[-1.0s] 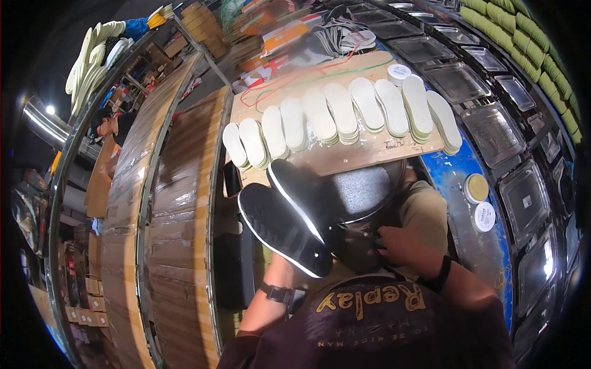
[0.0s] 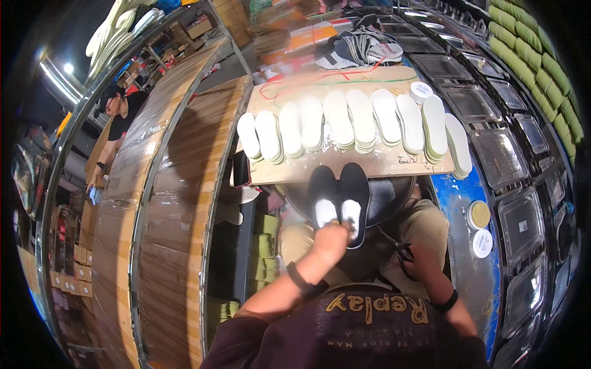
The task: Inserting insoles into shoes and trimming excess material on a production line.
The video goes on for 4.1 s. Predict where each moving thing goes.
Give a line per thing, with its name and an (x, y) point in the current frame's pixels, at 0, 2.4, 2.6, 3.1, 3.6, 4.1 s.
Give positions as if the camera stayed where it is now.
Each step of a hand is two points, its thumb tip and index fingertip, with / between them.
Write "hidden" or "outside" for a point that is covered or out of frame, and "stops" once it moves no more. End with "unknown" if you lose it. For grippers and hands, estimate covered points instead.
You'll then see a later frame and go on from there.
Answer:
black-handled scissors: (400, 251) (466, 255) (511, 288) hidden hidden hidden
right hand: (394, 264)/(409, 256) (462, 267)/(467, 260) (505, 289)/(508, 286) unknown

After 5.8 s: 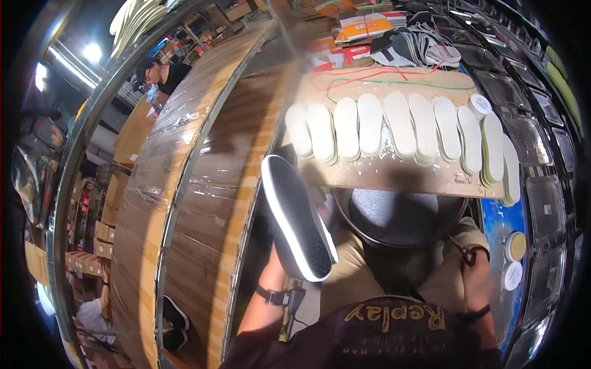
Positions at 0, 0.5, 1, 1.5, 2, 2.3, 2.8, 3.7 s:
pair of black slip-on shoes: (297, 220) (241, 109) (244, 100) stops
left hand: (300, 224)/(308, 220) (227, 119)/(229, 115) (372, 244)/(380, 234) (372, 252)/(380, 239) (371, 251)/(379, 237) unknown

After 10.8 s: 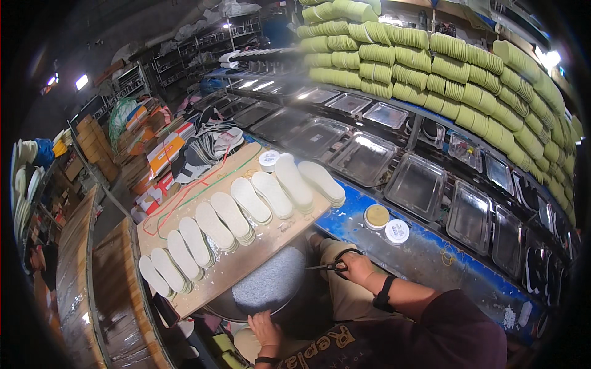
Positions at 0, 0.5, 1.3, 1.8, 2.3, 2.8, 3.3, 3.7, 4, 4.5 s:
black-handled scissors: (332, 267) (332, 266) (333, 267) (332, 267) (333, 266) (333, 267) (333, 266) (335, 259) (341, 252) (353, 251)
right hand: (339, 269)/(343, 261) (340, 268)/(343, 261) (340, 269)/(344, 263) (340, 268)/(343, 262) (340, 268)/(343, 262) (340, 269)/(342, 262) (340, 268)/(343, 262) (339, 265)/(342, 258) (343, 265)/(341, 254) (351, 258)/(353, 254)

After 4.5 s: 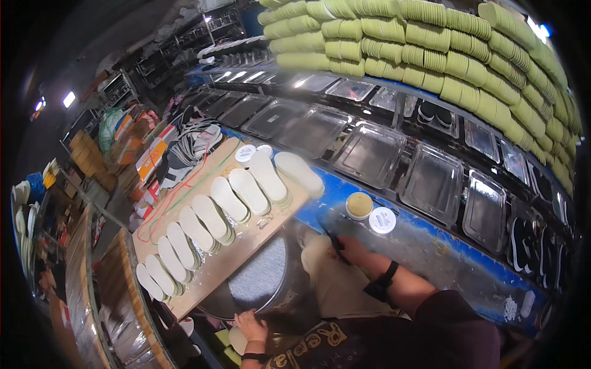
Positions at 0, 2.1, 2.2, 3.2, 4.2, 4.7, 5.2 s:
pair of black slip-on shoes: (524, 244) (524, 244) (524, 244) (501, 225) (220, 293) (224, 303) hidden
black-handled scissors: (335, 243) (363, 224) (374, 222) hidden (280, 307) (275, 281) (264, 289)
left hand: (263, 321)/(255, 311) (266, 320)/(254, 311) (265, 321)/(253, 312) (258, 324)/(248, 315) (243, 297)/(242, 299) (239, 309)/(243, 305) unknown
right hand: (333, 251)/(335, 246) (376, 233)/(376, 230) (385, 226)/(385, 223) (502, 230)/(508, 224) (282, 308)/(278, 302) (278, 293)/(283, 279) (264, 303)/(274, 288)

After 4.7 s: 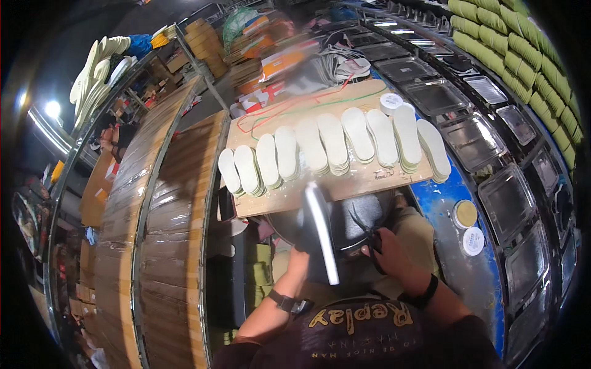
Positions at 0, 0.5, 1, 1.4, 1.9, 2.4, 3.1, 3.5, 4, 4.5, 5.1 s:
pair of black slip-on shoes: (319, 232) hidden hidden hidden hidden hidden (328, 218) (325, 224) stops
black-handled scissors: (368, 236) (352, 237) (381, 236) (372, 242) (366, 238) (452, 256) hidden hidden hidden hidden hidden
green and white insole: hidden hidden hidden hidden hidden hidden (281, 155) (281, 155) (277, 158) (262, 185) (302, 253)
green and white insole: hidden hidden hidden hidden hidden hidden (302, 147) (302, 147) (295, 148) (327, 157) (355, 235)
right hand: (364, 249)/(376, 238) (345, 250)/(361, 241) (382, 250)/(397, 247) (371, 254)/(388, 250) (364, 251)/(384, 244) (455, 270)/(461, 260) (406, 232)/(408, 225) (294, 184)/(295, 178) (299, 175)/(301, 173) (361, 164)/(356, 162) (369, 242)/(368, 231)

